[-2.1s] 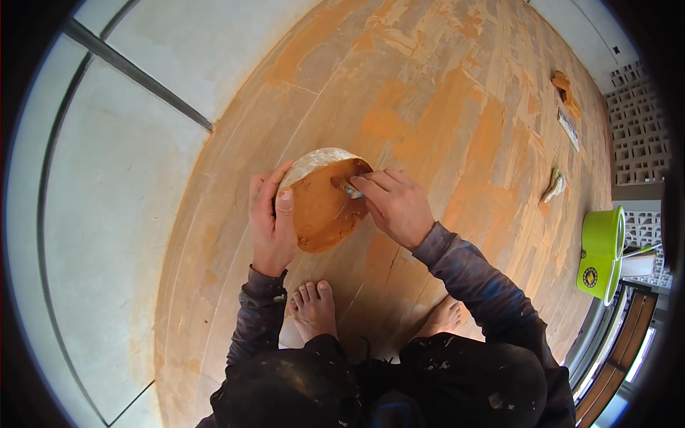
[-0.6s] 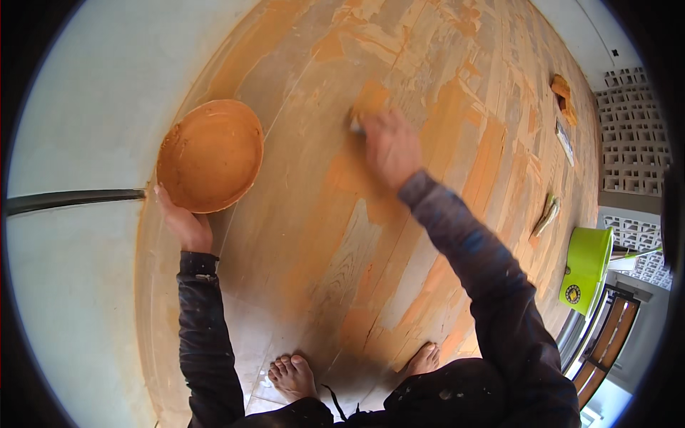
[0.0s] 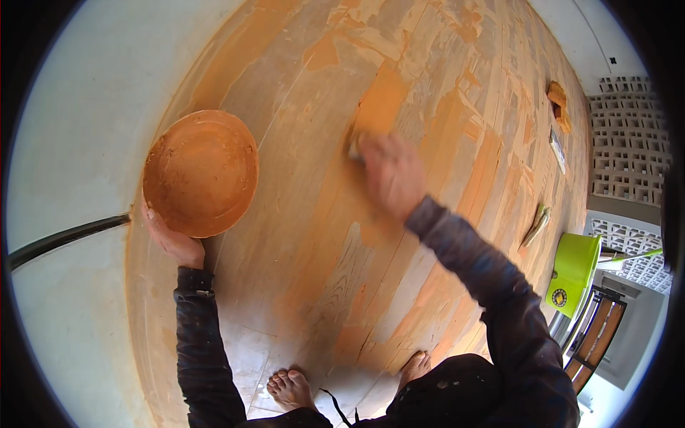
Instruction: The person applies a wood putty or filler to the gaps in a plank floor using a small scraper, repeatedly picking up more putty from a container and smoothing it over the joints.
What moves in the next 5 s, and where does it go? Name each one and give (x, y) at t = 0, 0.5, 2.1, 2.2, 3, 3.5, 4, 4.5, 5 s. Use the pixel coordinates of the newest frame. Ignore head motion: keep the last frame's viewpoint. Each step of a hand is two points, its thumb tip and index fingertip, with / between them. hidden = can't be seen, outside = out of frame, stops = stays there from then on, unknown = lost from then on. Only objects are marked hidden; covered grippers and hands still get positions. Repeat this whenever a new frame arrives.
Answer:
round tub of orange putty: (201, 173) (195, 172) (163, 267) stops
small putty scraper: (356, 146) (352, 116) (282, 71) (266, 103) (258, 127) (220, 214) (252, 167) (236, 145) (242, 110)
left hand: (148, 212)/(149, 186) (144, 213)/(143, 185) (139, 297)/(134, 277) (135, 303)/(131, 281) (137, 305)/(131, 284) (138, 304)/(132, 286) (140, 302)/(133, 283) (135, 306)/(132, 282) (136, 307)/(133, 281)
right hand: (372, 164)/(363, 144) (372, 134)/(360, 115) (309, 78)/(306, 70) (288, 116)/(286, 106) (276, 140)/(265, 124) (244, 218)/(220, 206) (271, 154)/(250, 151) (258, 131)/(233, 129) (263, 98)/(235, 99)

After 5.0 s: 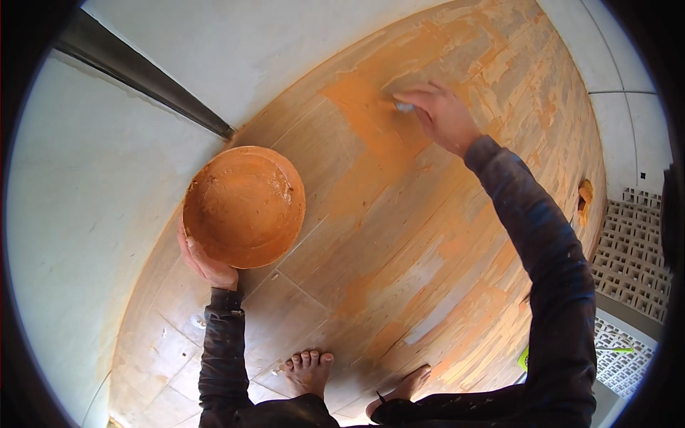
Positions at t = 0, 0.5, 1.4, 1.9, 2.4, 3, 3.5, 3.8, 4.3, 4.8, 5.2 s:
round tub of orange putty: (244, 207) (241, 204) (212, 247) (171, 320) (175, 309) (171, 306) (174, 301) (182, 304) (182, 302) (185, 295) (181, 298)
small putty scraper: (398, 105) (393, 173) (347, 207) (274, 270) (273, 264) (255, 312) (334, 314) (288, 264) (283, 267) (300, 260) (301, 267)
left hand: (187, 235)/(188, 204) (187, 233)/(189, 203) (166, 290)/(165, 258) (148, 368)/(140, 341) (148, 358)/(138, 334) (142, 348)/(136, 321) (143, 347)/(138, 320) (146, 348)/(140, 320) (146, 347)/(140, 317) (151, 334)/(148, 309) (150, 335)/(148, 312)
right hand: (421, 107)/(399, 93) (421, 165)/(392, 152) (365, 224)/(358, 208) (291, 277)/(280, 259) (286, 278)/(279, 261) (275, 318)/(263, 302) (354, 316)/(336, 305) (311, 281)/(294, 267) (309, 285)/(290, 272) (317, 282)/(306, 267) (314, 284)/(301, 270)

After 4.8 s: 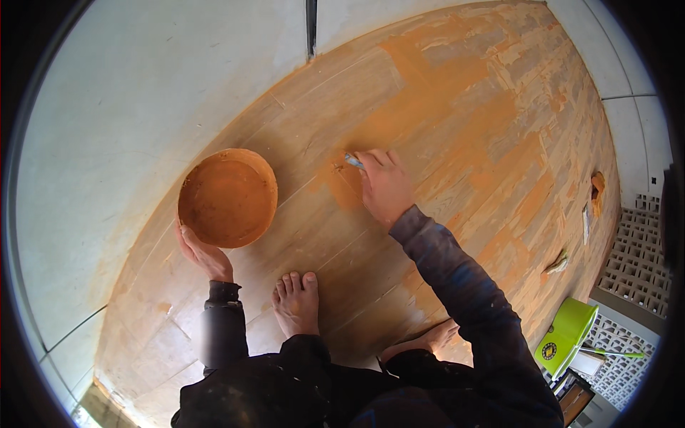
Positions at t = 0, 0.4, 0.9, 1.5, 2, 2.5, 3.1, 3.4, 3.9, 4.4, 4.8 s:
small putty scraper: (352, 159) (353, 164) (355, 178) (350, 198) (372, 166) (330, 180) (351, 184) (339, 183) (362, 206) (385, 231) (372, 240)
left hand: (179, 227)/(183, 206) (177, 230)/(181, 210) (179, 226)/(183, 207) (181, 225)/(184, 205) (237, 215)/(227, 196) (312, 230)/(316, 222) (323, 241)/(330, 219) (321, 240)/(326, 216) (308, 241)/(309, 229) (324, 253)/(326, 247) (301, 246)/(311, 235)
right hand: (364, 183)/(357, 166) (363, 182)/(353, 166) (372, 189)/(360, 175) (365, 215)/(353, 201) (380, 174)/(377, 165) (354, 178)/(342, 170) (361, 190)/(356, 187) (352, 190)/(346, 187) (376, 219)/(368, 213) (395, 240)/(385, 231) (387, 246)/(372, 234)

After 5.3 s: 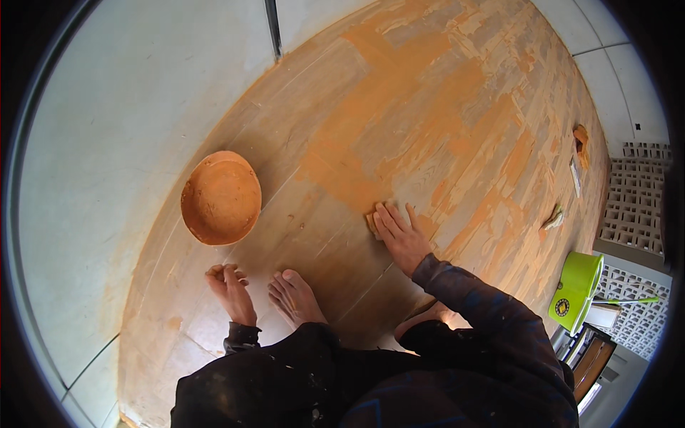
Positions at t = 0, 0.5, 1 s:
round tub of orange putty: (221, 198) (223, 195) (255, 186)
small putty scraper: (375, 223) (353, 224) (382, 165)
left hand: (228, 265)/(221, 259) (206, 231)/(207, 229) (207, 202)/(220, 178)
right hand: (391, 236)/(378, 214) (372, 234)/(358, 218) (403, 173)/(396, 163)

